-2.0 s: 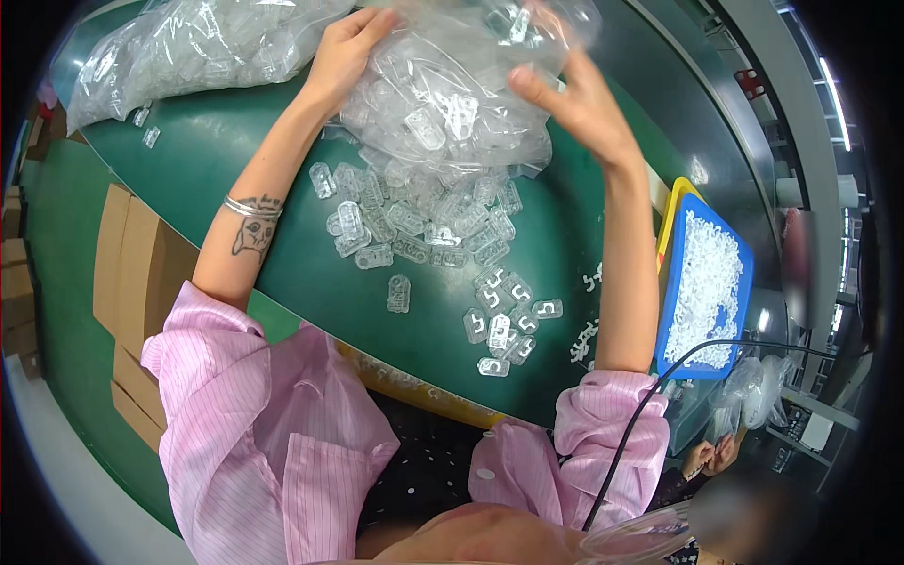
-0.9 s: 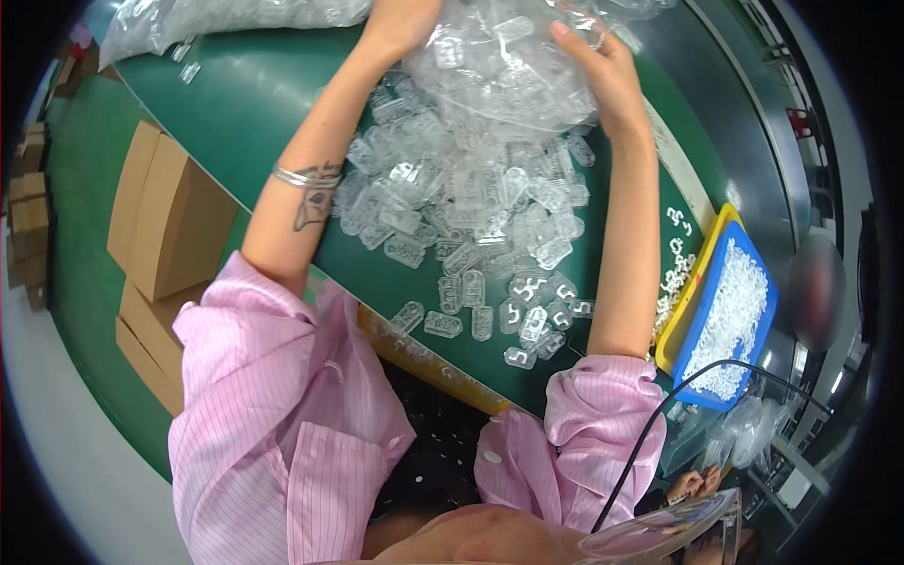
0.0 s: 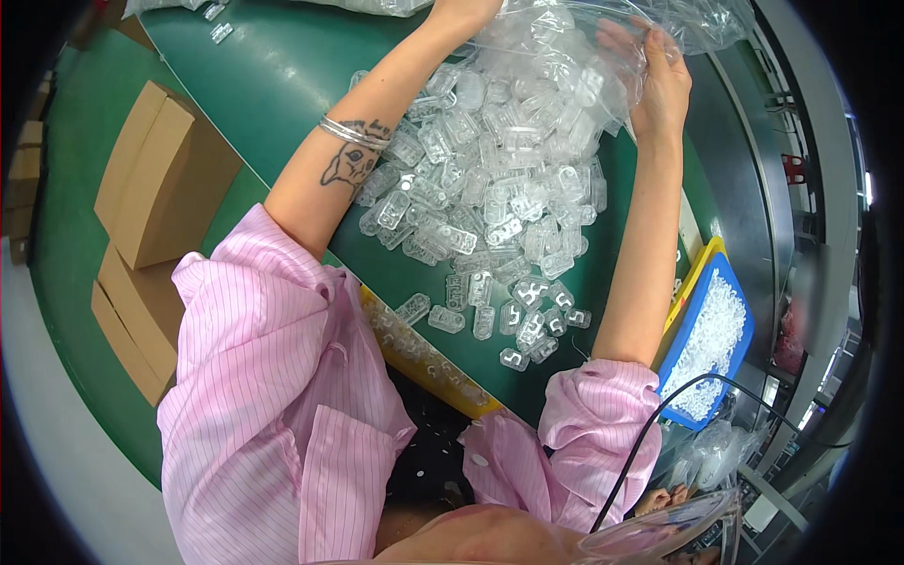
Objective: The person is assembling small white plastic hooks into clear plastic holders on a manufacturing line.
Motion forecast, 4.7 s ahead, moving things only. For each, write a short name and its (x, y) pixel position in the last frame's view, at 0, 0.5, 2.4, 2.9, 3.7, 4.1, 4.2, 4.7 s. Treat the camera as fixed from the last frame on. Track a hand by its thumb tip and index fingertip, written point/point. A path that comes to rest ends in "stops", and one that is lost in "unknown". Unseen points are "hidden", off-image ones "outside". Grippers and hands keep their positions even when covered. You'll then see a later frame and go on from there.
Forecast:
clear plastic bag of holders: (558, 49) (565, 31) hidden hidden hidden hidden hidden hidden
left hand: outside outside (190, 42)/outside (244, 222)/(222, 197) (207, 222)/(184, 200) (438, 224)/(404, 133) (439, 221)/(414, 132) (338, 40)/(328, 5)
right hand: (654, 30)/(632, 21) (679, 17)/outside unknown

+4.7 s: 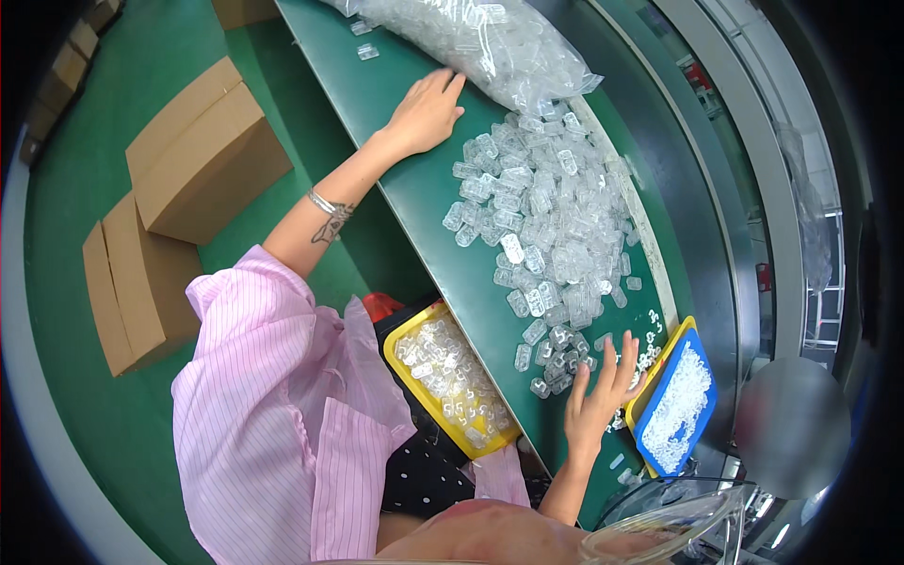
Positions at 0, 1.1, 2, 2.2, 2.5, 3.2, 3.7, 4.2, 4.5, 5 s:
clear plastic holder: hidden hidden (630, 353) (627, 354) (631, 352) (625, 364) (617, 366) (622, 370) (619, 380) (616, 372)
small white plastic hook: hidden hidden (634, 374) (625, 377) (645, 375) (623, 368) (616, 369) (617, 376) (618, 380) (593, 403)
left hand: (458, 109)/(461, 77) (635, 258)/(634, 264) (624, 348)/(633, 349) (623, 345)/(627, 345) (625, 354)/(628, 356) (621, 356)/(619, 363) (610, 370)/(610, 372) (616, 370)/(618, 373) (616, 372)/(617, 375) (610, 365)/(612, 367)
right hand: (589, 367)/(610, 341) (647, 521)/(673, 471) (627, 375)/(630, 371) (616, 378)/(621, 368) (633, 380)/(638, 369) (612, 371)/(619, 372) (604, 372)/(614, 368) (607, 377)/(611, 374) stops

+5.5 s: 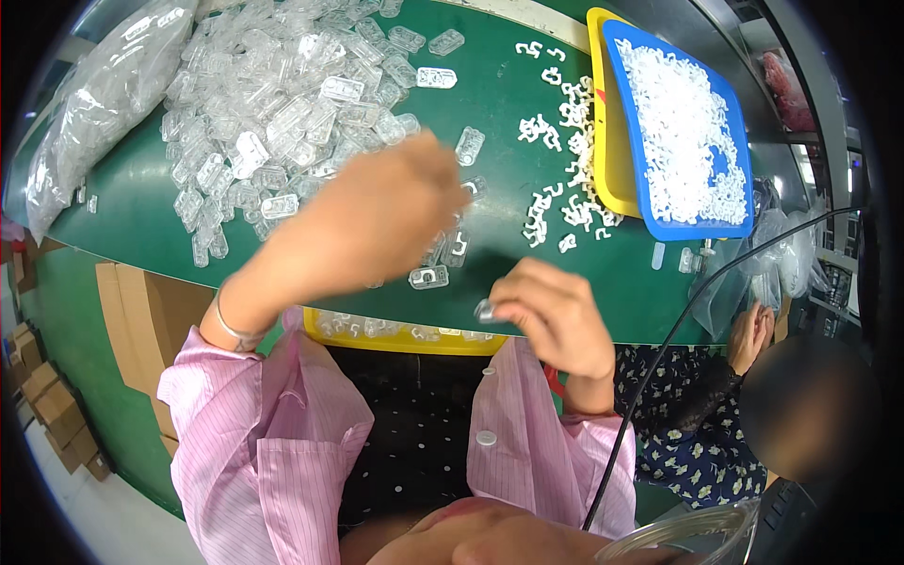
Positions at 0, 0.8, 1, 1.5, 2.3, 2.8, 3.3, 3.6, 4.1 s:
bunch of assembled hook holders: (444, 254) (444, 254) (444, 254) (408, 233) (411, 232) (404, 281) hidden hidden hidden
clear plastic holder: (489, 311) (471, 276) (471, 276) hidden hidden hidden hidden hidden hidden
small white plastic hook: (487, 311) (473, 275) (473, 275) hidden hidden hidden hidden hidden hidden
left hand: (427, 191)/(442, 183) (347, 291)/(337, 269) (349, 289)/(334, 266) (353, 295)/(337, 269) (351, 272)/(345, 248) (344, 257)/(340, 238) (358, 335)/(367, 327) (378, 339)/(384, 314) (385, 350)/(403, 330)
right hand: (500, 303)/(503, 295) (500, 265)/(513, 232) (481, 272)/(496, 226) (433, 289)/(427, 216) (406, 293)/(379, 231) (414, 328)/(381, 299) (419, 343)/(404, 330) (433, 345)/(422, 320) (431, 335)/(416, 310)

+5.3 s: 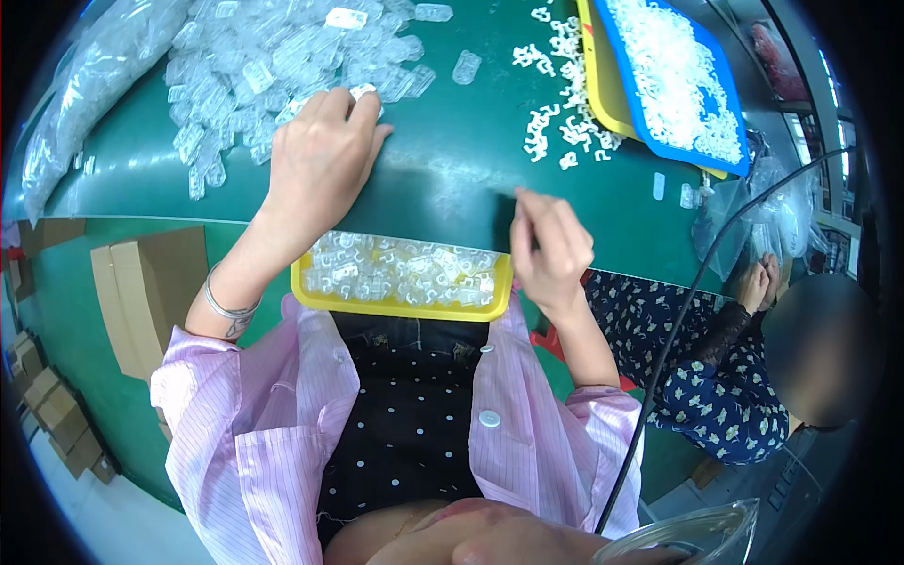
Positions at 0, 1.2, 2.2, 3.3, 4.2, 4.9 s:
clear plastic holder: (364, 96) (478, 65) (486, 57) (495, 161) (502, 167) (502, 167)
small white plastic hook: hidden (538, 44) (499, 40) (499, 149) (507, 164) (507, 164)
left hand: (371, 131)/(369, 108) (481, 92)/(497, 43) (474, 78)/(487, 64) (487, 187)/(492, 171) (470, 79)/(490, 57) (451, 47)/(474, 53)
right hand: (521, 213)/(518, 199) (543, 64)/(528, 47) (496, 86)/(502, 79) (562, 62)/(562, 52) (540, 55)/(541, 43) (524, 50)/(517, 40)

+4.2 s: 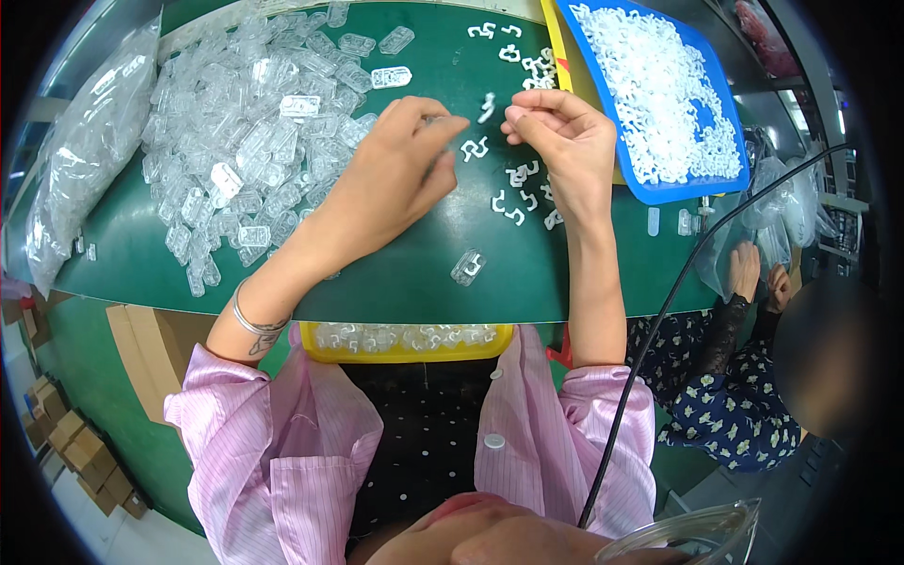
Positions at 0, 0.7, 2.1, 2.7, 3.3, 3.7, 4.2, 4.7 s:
clear plastic holder: (441, 127) (431, 139) (445, 145) (472, 246) stops
small white plastic hook: (487, 106) (484, 95) (453, 150) (467, 198) (479, 245) stops
clear plastic holder: (391, 78) (391, 78) (391, 78) (391, 78) (453, 75) (443, 147) (452, 143) (447, 162)
small white plastic hook: hidden hidden (501, 91) (501, 91) (514, 119) (466, 148) (459, 147) (447, 160)
left hand: (441, 154)/(461, 125) (415, 125)/(442, 124) (439, 149)/(456, 143) (476, 258)/(456, 251) (432, 82)/(451, 63) (435, 139)/(449, 126) (444, 156)/(460, 145) (446, 158)/(452, 162)
right hand: (515, 110)/(516, 93) (499, 101)/(491, 91) (455, 151)/(470, 144) (517, 103)/(513, 79) (514, 120)/(509, 93) (477, 153)/(465, 130) (469, 160)/(477, 136) (473, 171)/(476, 169)

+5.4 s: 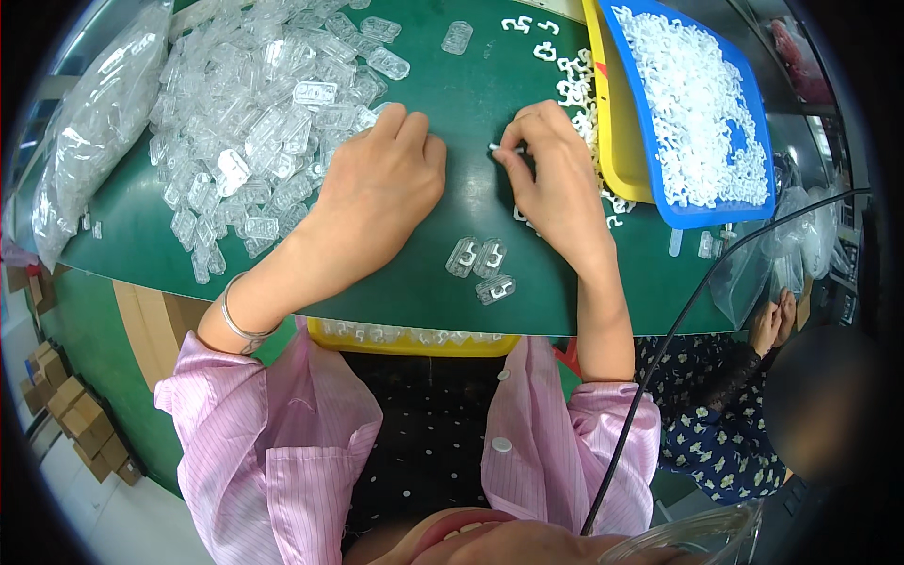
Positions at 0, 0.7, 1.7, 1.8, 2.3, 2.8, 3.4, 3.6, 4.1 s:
clear plastic holder: (383, 112) (459, 171) (464, 157) (465, 159) (467, 161) (476, 206) (477, 214) stops
small white plastic hook: (496, 148) (488, 162) (475, 164) (476, 166) (477, 168) (483, 209) (497, 205) (497, 205) hidden
clear plastic holder: hidden hidden hidden hidden hidden hidden (331, 255) (364, 235) (483, 170)
small white plastic hook: hidden hidden hidden hidden hidden hidden hidden (545, 170) (523, 159)
left hand: (407, 179)/(418, 157) (449, 168)/(475, 143) (450, 153)/(460, 145) (453, 155)/(463, 147) (458, 167)/(462, 153) (470, 193)/(473, 181) (319, 296)/(335, 262) (335, 283)/(351, 243) (465, 176)/(497, 141)
right hand: (509, 153)/(513, 147) (496, 158)/(486, 145) (483, 174)/(490, 162) (487, 173)/(491, 164) (476, 171)/(489, 168) (518, 173)/(511, 175) (533, 208)/(531, 196) (559, 182)/(544, 160) (538, 166)/(524, 131)

